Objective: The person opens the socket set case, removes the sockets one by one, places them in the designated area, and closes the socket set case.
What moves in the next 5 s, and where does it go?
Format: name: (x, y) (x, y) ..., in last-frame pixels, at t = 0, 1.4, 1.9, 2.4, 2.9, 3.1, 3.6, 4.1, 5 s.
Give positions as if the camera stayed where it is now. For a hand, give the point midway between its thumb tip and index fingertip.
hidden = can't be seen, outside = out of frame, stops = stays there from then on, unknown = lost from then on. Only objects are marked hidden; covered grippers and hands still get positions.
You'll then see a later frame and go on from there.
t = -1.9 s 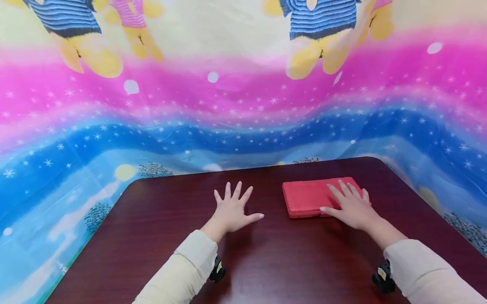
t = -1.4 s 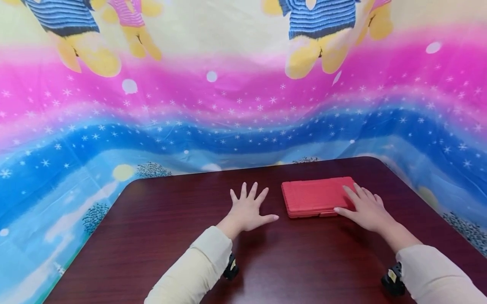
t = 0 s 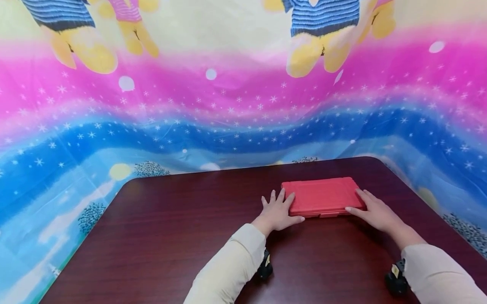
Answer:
red plastic socket set case: (323, 197) (322, 196) (315, 198) (309, 201) (301, 203) (297, 204) (280, 210) (266, 216) (257, 221)

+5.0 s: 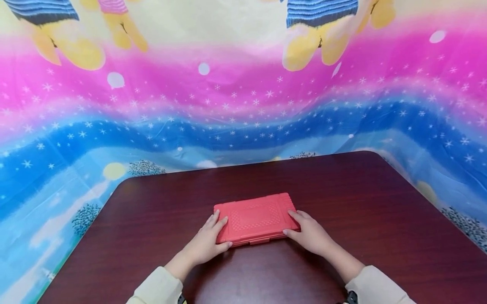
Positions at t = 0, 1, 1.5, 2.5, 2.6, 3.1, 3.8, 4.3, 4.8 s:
right hand: (290, 221) (276, 245) (273, 248) (269, 236) (266, 236) (266, 238) (266, 244) (268, 251) (293, 238)

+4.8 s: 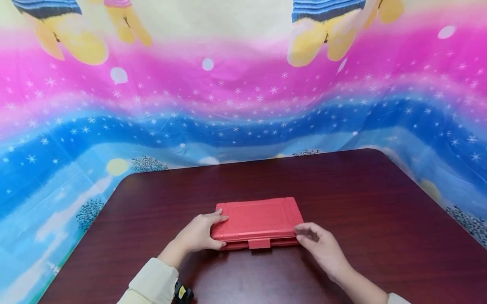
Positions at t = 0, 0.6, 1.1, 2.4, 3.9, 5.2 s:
red plastic socket set case: (258, 222) (257, 225) (255, 227) (254, 229) (252, 228) (248, 228)
left hand: (229, 231) (227, 230) (224, 228) (208, 217) (222, 250) (221, 250)
right hand: (296, 235) (297, 229) (295, 227) (290, 197) (287, 185) (282, 174)

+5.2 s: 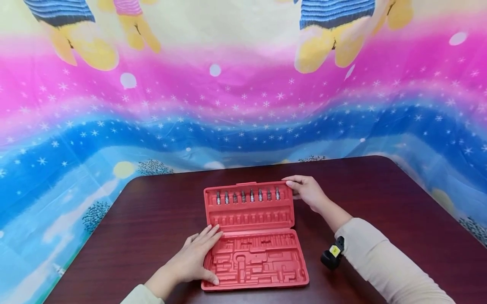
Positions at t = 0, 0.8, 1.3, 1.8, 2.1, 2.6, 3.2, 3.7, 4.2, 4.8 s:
right hand: (288, 181) (287, 191) (286, 198) (287, 197) (285, 194) (278, 198) (277, 197) (276, 199) (277, 204) (277, 198)

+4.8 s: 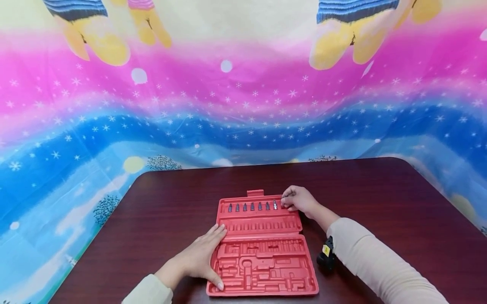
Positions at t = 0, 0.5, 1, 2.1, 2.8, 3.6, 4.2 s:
small metal bit socket: (288, 195) (291, 200) (305, 207) (323, 220) stops
right hand: (285, 199) (293, 196) (308, 203) (324, 217) (323, 217) (324, 213) (310, 206)

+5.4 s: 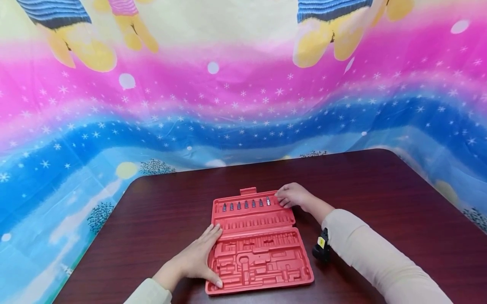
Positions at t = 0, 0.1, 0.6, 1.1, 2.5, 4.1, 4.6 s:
small metal bit socket: (269, 202) (269, 202) (269, 202) (268, 201) (270, 198) (307, 194) (318, 201)
right hand: (279, 195) (277, 195) (269, 196) (269, 197) (271, 196) (309, 190) (320, 196)

